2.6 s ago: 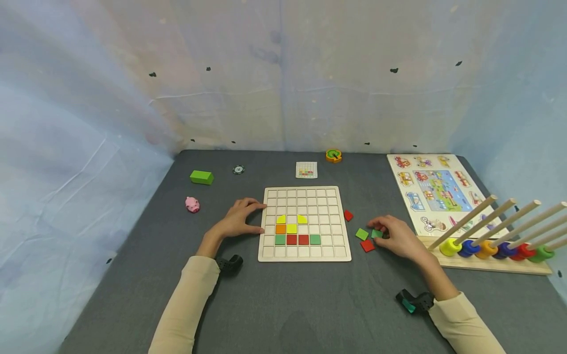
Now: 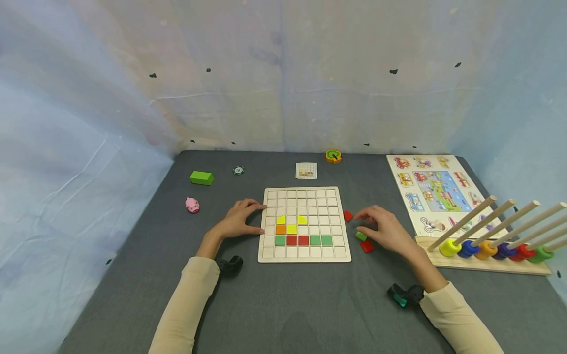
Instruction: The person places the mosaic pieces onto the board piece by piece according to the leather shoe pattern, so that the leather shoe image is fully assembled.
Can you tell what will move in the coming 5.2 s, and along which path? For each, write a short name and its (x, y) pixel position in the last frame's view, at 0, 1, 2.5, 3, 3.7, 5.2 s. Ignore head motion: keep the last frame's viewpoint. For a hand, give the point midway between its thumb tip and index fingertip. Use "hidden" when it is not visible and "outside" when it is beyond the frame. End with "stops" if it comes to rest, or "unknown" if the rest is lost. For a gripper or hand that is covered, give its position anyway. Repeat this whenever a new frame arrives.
light green square tile: (361, 235) (337, 225) (303, 229) stops
red square tile: (367, 246) (367, 246) (367, 246) (367, 246) (366, 247) (313, 229)
right hand: (353, 226) (333, 228) (304, 229) (339, 230) (360, 249) (312, 230)

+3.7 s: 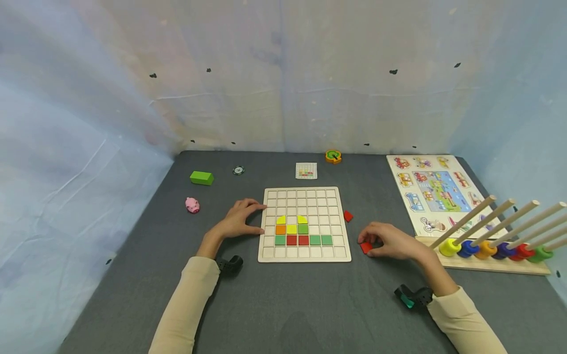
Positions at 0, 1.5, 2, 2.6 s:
red square tile: (366, 247) (313, 229) stops
right hand: (360, 249) (312, 230) (337, 214) (344, 217)

